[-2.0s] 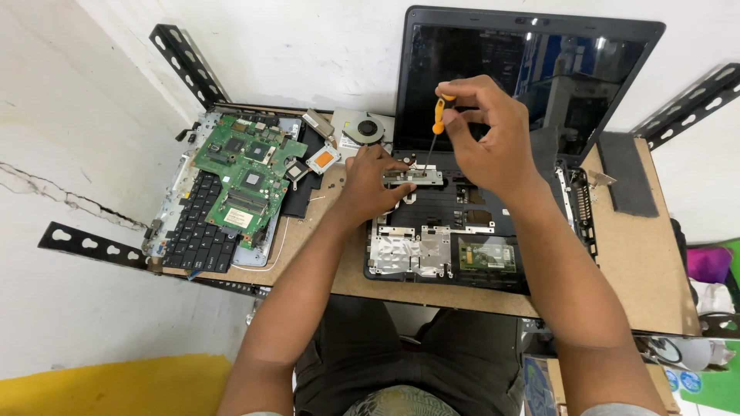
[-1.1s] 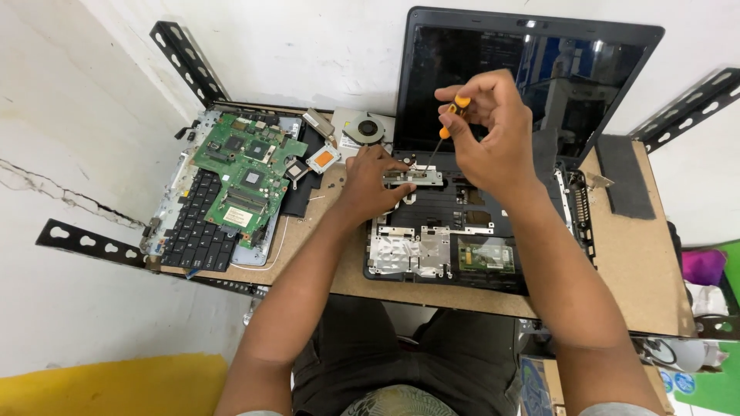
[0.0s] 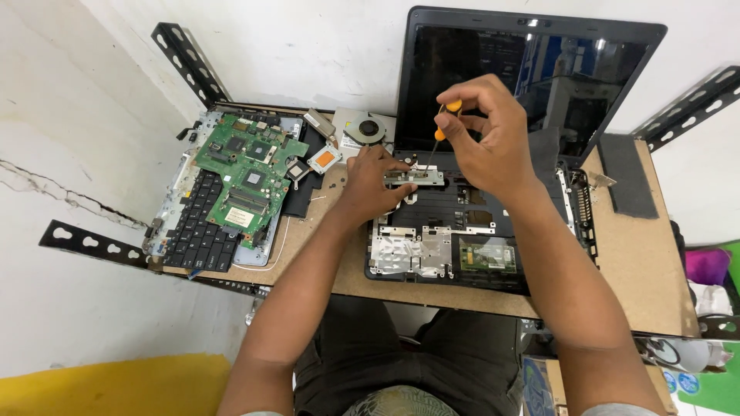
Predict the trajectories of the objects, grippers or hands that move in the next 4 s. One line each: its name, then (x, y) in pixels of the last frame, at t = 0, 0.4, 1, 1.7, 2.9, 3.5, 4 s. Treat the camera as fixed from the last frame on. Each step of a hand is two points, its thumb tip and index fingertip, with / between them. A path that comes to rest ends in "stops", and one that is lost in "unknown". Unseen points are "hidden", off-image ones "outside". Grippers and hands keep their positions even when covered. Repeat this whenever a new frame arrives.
orange-handled screwdriver: (441, 133) (440, 131) (451, 123) (440, 118) (442, 144) (428, 146) (435, 149)
metal bracket with ribbon cables: (415, 178) (416, 178) (415, 171) (392, 145) stops
left hand: (415, 186)/(410, 170) (413, 186)/(409, 171) (415, 178)/(409, 160) (375, 146)/(387, 137) (372, 145)/(383, 133) (371, 147)/(381, 134) (376, 149)/(387, 137)
right hand: (437, 115)/(440, 101) (456, 106)/(438, 89) (453, 107)/(457, 84) (448, 116)/(451, 93) (432, 155)/(440, 138) (418, 158)/(423, 137) (424, 164)/(419, 139)

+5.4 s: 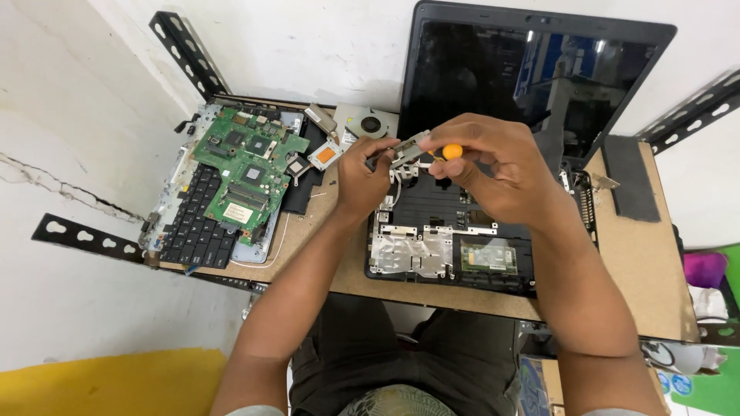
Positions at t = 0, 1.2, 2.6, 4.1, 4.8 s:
orange-handled screwdriver: (442, 151) (442, 136) (477, 125) (479, 118) (490, 112)
metal bracket with ribbon cables: (404, 151) (401, 150) (417, 155) (426, 146) (430, 138)
left hand: (386, 149)/(397, 141) (386, 151)/(397, 140) (400, 148)/(415, 139) (412, 162)/(410, 148) (370, 149)/(387, 136)
right hand: (445, 162)/(421, 138) (426, 143)/(436, 118) (452, 126)/(446, 110) (455, 109)/(453, 100) (462, 102)/(459, 96)

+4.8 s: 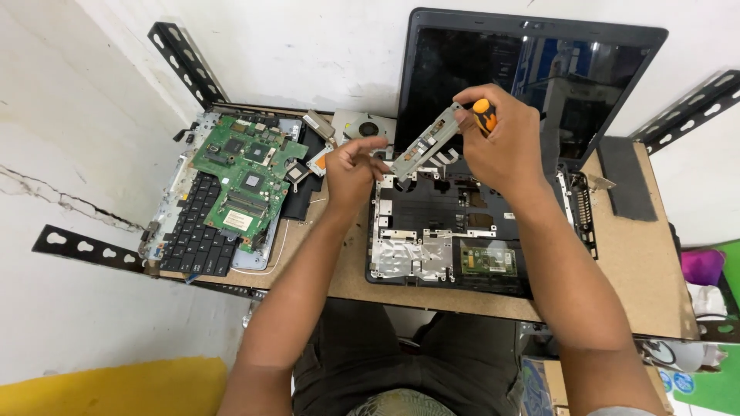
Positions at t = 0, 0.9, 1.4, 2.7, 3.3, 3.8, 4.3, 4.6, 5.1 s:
orange-handled screwdriver: (486, 116) (474, 127) (462, 132) (519, 136) (500, 168) (520, 179) (507, 189) stops
metal bracket with ribbon cables: (427, 142) (425, 154) (423, 158) (385, 144) (376, 141) (375, 139) (401, 142) (400, 153) (403, 154)
dark gray cloth: (550, 151) (550, 151) (550, 151) (550, 151) (550, 151) (546, 154) (542, 156) (543, 158) (537, 161)
left hand: (367, 154)/(384, 141) (371, 136)/(398, 120) (341, 130)/(360, 169) (387, 146)/(384, 153) (380, 145)/(378, 146) (375, 147)/(373, 151) (405, 143)/(401, 136) (409, 154)/(397, 153) (408, 155)/(400, 152)
right hand: (458, 107)/(455, 100) (448, 117)/(438, 109) (438, 122)/(430, 116) (556, 112)/(551, 118) (513, 177)/(512, 167) (499, 194)/(498, 181) (528, 166)/(538, 148) (526, 174)/(543, 143) (521, 175)/(543, 162)

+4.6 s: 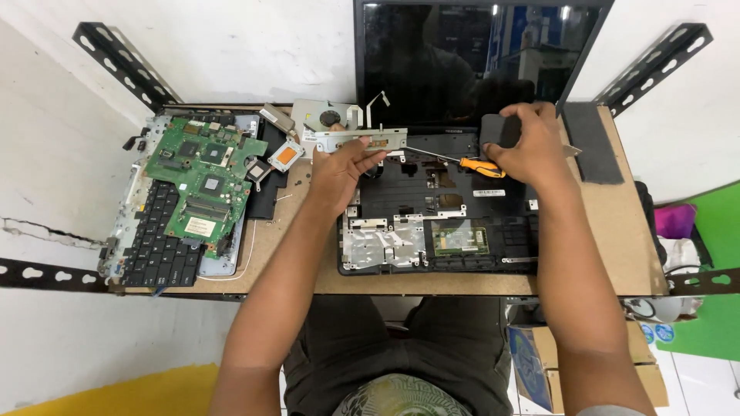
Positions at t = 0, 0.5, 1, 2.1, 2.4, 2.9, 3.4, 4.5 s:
dark gray cloth: (499, 133) (493, 137) (496, 135) (473, 138) (454, 137) (393, 154) (395, 153) (391, 157)
right hand: (490, 150)/(504, 116) (484, 152)/(505, 136) (487, 152)/(504, 143) (462, 145)/(493, 120) (457, 130)/(463, 119) (403, 147)/(397, 136) (404, 143)/(403, 136) (405, 150)/(390, 143)

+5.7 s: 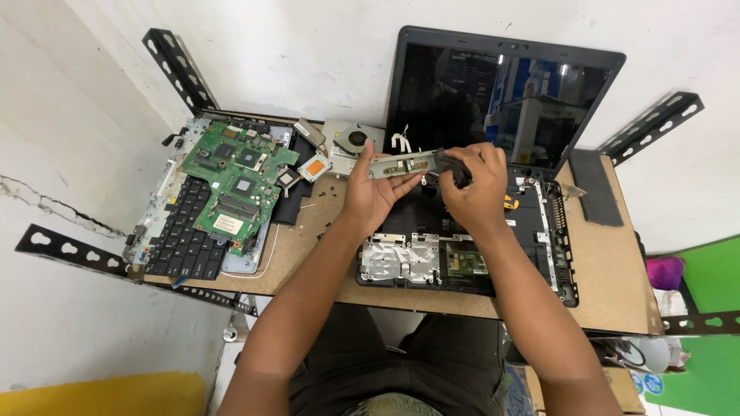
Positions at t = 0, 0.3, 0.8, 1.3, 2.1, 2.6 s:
metal bracket with ribbon cables: (406, 164) (389, 161) (399, 143) (420, 147) (427, 148) (416, 148)
dark gray cloth: (453, 169) (443, 171) (436, 169) (436, 165) (419, 175) (436, 172)
left hand: (367, 141)/(387, 159) (353, 147)/(365, 154) (384, 154)/(384, 157) (408, 162)/(409, 165) (405, 164)/(406, 170) (399, 163)/(399, 166)
right hand: (456, 165)/(445, 155) (453, 167)/(437, 159) (448, 169)/(432, 162) (435, 164)/(422, 158) (419, 186)/(405, 190) (431, 182)/(416, 179)

